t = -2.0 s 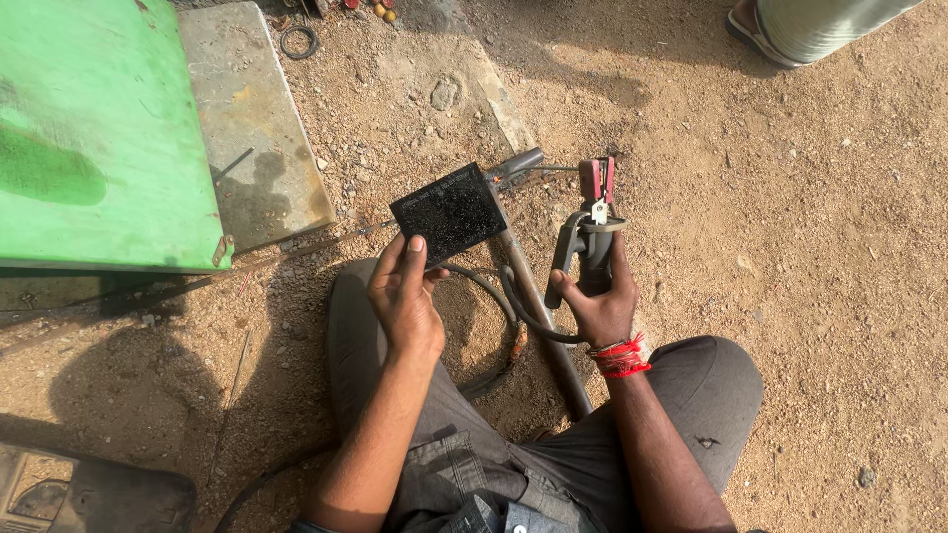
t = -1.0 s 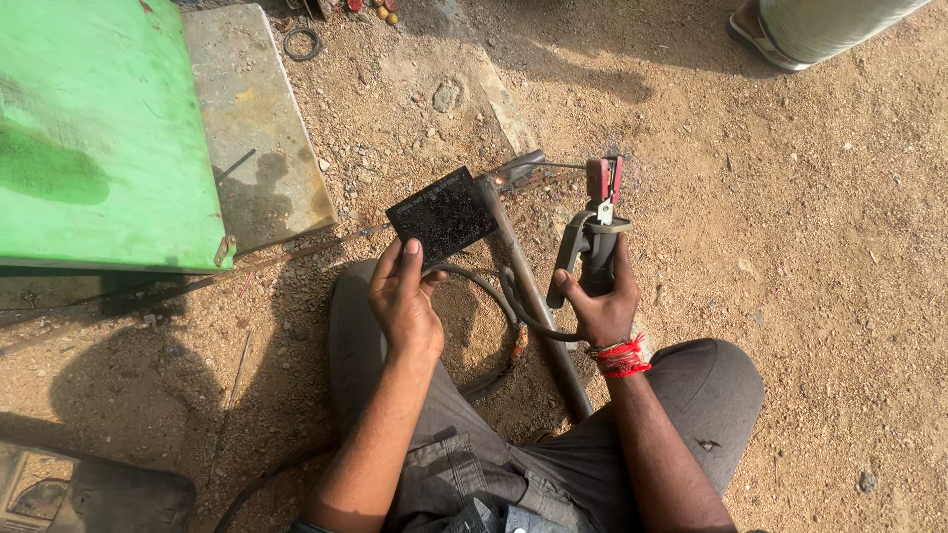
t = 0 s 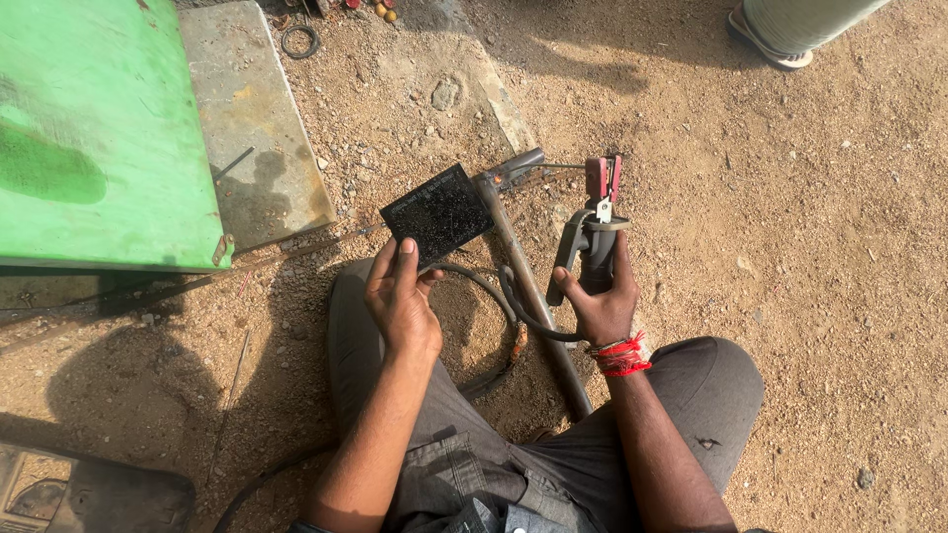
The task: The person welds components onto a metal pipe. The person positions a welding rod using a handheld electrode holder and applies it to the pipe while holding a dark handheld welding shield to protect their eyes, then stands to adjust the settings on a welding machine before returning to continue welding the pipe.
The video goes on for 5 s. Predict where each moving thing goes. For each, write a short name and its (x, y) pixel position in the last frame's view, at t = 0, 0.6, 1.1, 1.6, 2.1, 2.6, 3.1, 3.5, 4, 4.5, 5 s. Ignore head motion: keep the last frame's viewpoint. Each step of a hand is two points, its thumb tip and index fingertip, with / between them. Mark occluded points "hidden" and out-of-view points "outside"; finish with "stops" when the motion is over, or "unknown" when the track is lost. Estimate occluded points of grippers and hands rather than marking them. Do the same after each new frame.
dark rectangular welding glass: (437, 215) (436, 214) (446, 217) (506, 248) (438, 216) (440, 217) (504, 244) (468, 223) (431, 213) stops
left hand: (409, 247)/(407, 239) (407, 248)/(405, 239) (417, 250)/(414, 239) (467, 261)/(471, 246) (411, 248)/(407, 239) (412, 251)/(407, 241) (464, 259)/(468, 247) (432, 248)/(433, 241) (404, 247)/(401, 239) stops

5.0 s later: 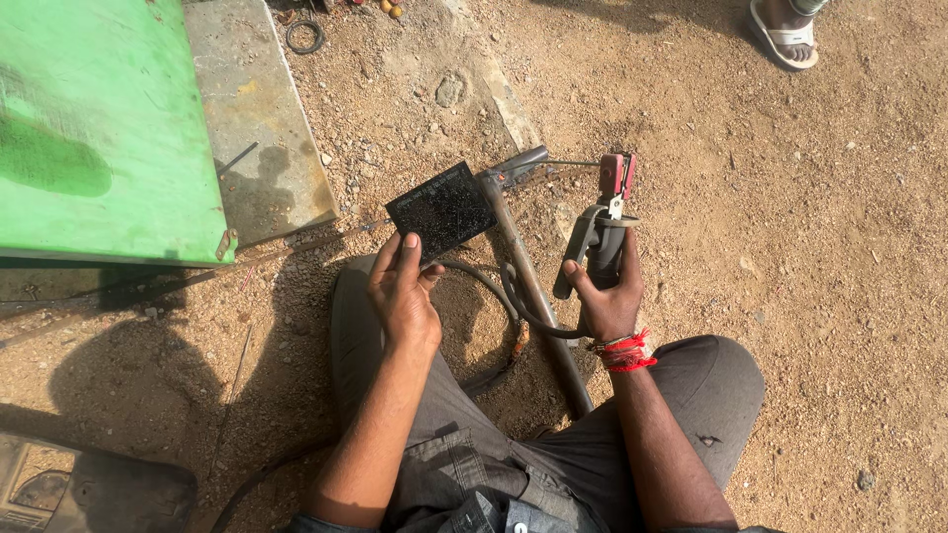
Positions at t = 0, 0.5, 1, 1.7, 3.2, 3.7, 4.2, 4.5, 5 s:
dark rectangular welding glass: (441, 210) (440, 211) (440, 212) (459, 217) (435, 225) (434, 225) (425, 230) (433, 233) (448, 195)
red-jawed electrode holder with welding rod: (607, 230) (606, 231) (605, 231) (604, 232) (608, 238) (619, 241) (631, 276) (611, 271) (601, 302)
left hand: (411, 244)/(409, 237) (411, 245)/(408, 237) (412, 244)/(408, 236) (429, 246)/(428, 240) (410, 246)/(408, 242) (411, 245)/(407, 240) (406, 250)/(399, 246) (413, 254)/(408, 249) (427, 217)/(424, 212)
right hand: (569, 265)/(629, 225) (567, 266)/(629, 225) (566, 267)/(628, 226) (566, 267)/(627, 226) (566, 268)/(620, 236) (583, 260)/(630, 241) (607, 294)/(631, 282) (574, 297)/(624, 266) (557, 332)/(605, 302)

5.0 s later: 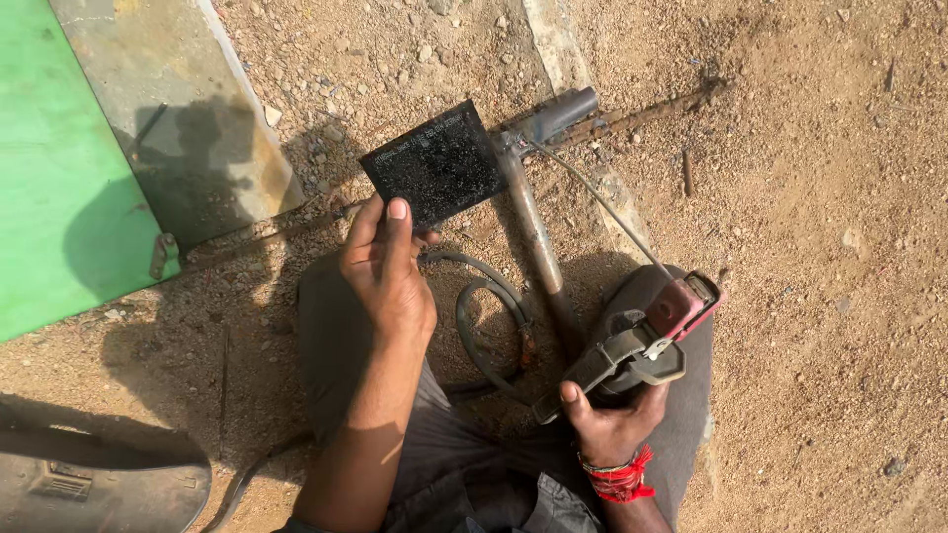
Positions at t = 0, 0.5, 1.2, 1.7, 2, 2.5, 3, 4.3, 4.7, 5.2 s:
dark rectangular welding glass: (434, 166) (414, 185) (559, 258) (462, 202) (435, 203) (452, 207) (554, 255) (447, 206) (498, 226) (551, 257)
red-jawed electrode holder with welding rod: (640, 349) (635, 364) (637, 368) (649, 376) (647, 379) (637, 375) (634, 369) (646, 367) stops
left hand: (395, 209)/(393, 196) (381, 227)/(375, 215) (496, 274)/(503, 244) (421, 239)/(423, 223) (397, 238)/(394, 226) (415, 241)/(414, 225) (498, 271)/(506, 249) (411, 243)/(407, 232) (456, 255)/(458, 236) (497, 272)/(504, 250)
right hand: (567, 380)/(646, 344) (563, 398)/(639, 359) (567, 395)/(637, 360) (579, 407)/(647, 369) (578, 405)/(646, 372) (572, 400)/(641, 370) (570, 397)/(638, 364) (581, 399)/(642, 363) stops

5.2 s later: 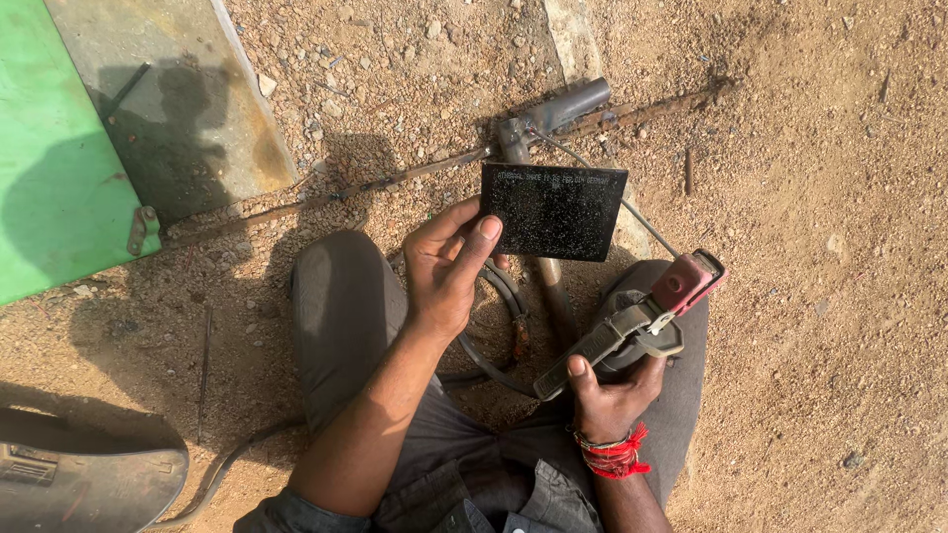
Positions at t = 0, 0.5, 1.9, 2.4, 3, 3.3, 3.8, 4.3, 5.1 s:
dark rectangular welding glass: (551, 212) (476, 159) (445, 152) (547, 216) (537, 204) (539, 194) (546, 188) stops
left hand: (491, 227)/(500, 202) (431, 195)/(433, 175) (402, 193)/(402, 176) (483, 229)/(490, 205) (478, 217)/(485, 195) (484, 218)/(490, 193) (490, 217)/(494, 190) stops

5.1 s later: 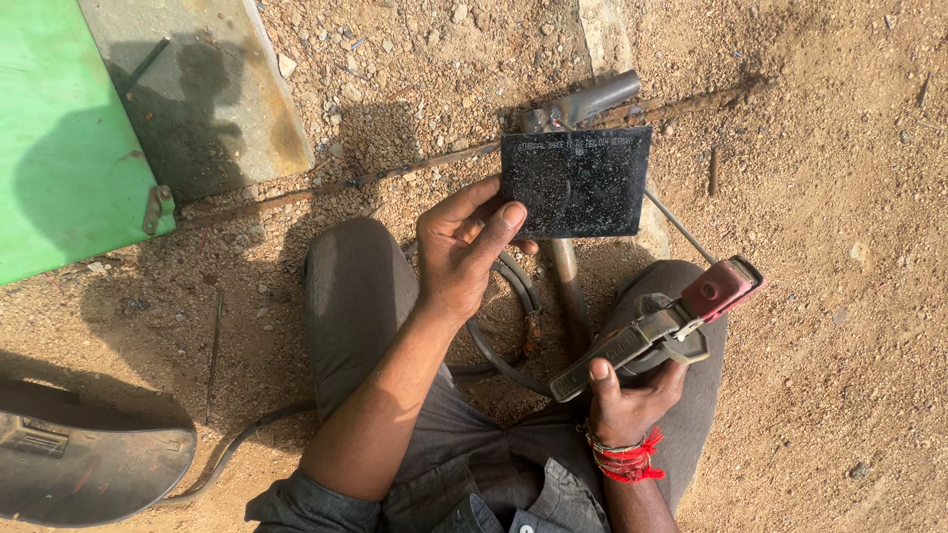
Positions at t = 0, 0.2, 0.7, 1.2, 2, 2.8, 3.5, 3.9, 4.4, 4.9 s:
dark rectangular welding glass: (575, 184) (572, 182) (526, 154) (496, 140) (503, 143) (536, 168) (476, 132) (479, 134) (492, 145) (574, 199)
left hand: (515, 214)/(521, 182) (512, 212)/(518, 179) (471, 192)/(473, 162) (448, 185)/(445, 155) (454, 185)/(453, 158) (482, 199)/(483, 173) (431, 179)/(426, 158) (431, 180)/(425, 157) (446, 188)/(445, 163) (516, 219)/(520, 195)

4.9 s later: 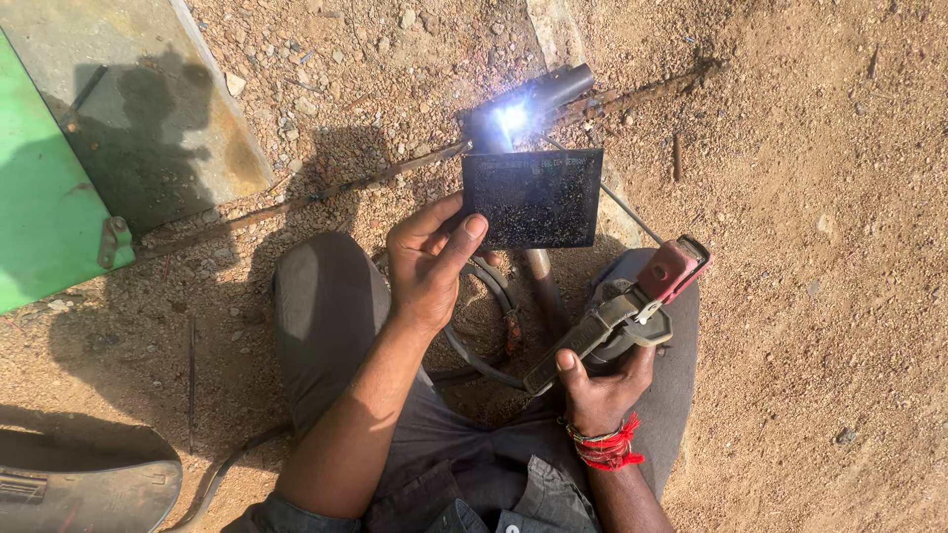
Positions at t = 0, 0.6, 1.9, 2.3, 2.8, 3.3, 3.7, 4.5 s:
dark rectangular welding glass: (532, 198) (406, 131) (528, 192) (450, 138) (420, 134) (452, 144) (520, 187) (492, 270)
red-jawed electrode holder with welding rod: (630, 311) (641, 317) (638, 314) (648, 323) (642, 316) (639, 313) (649, 324) (726, 330)
left hand: (476, 223)/(478, 198) (368, 183)/(363, 171) (473, 218)/(476, 191) (408, 189)/(405, 163) (383, 187)/(377, 168) (407, 192)/(407, 170) (462, 214)/(464, 186) (444, 297)/(445, 279)
right hand: (562, 351)/(625, 314) (572, 354)/(636, 312) (567, 350)/(632, 311) (580, 357)/(635, 319) (573, 351)/(634, 313) (571, 349)/(633, 309) (581, 358)/(638, 317) (647, 372)/(728, 341)

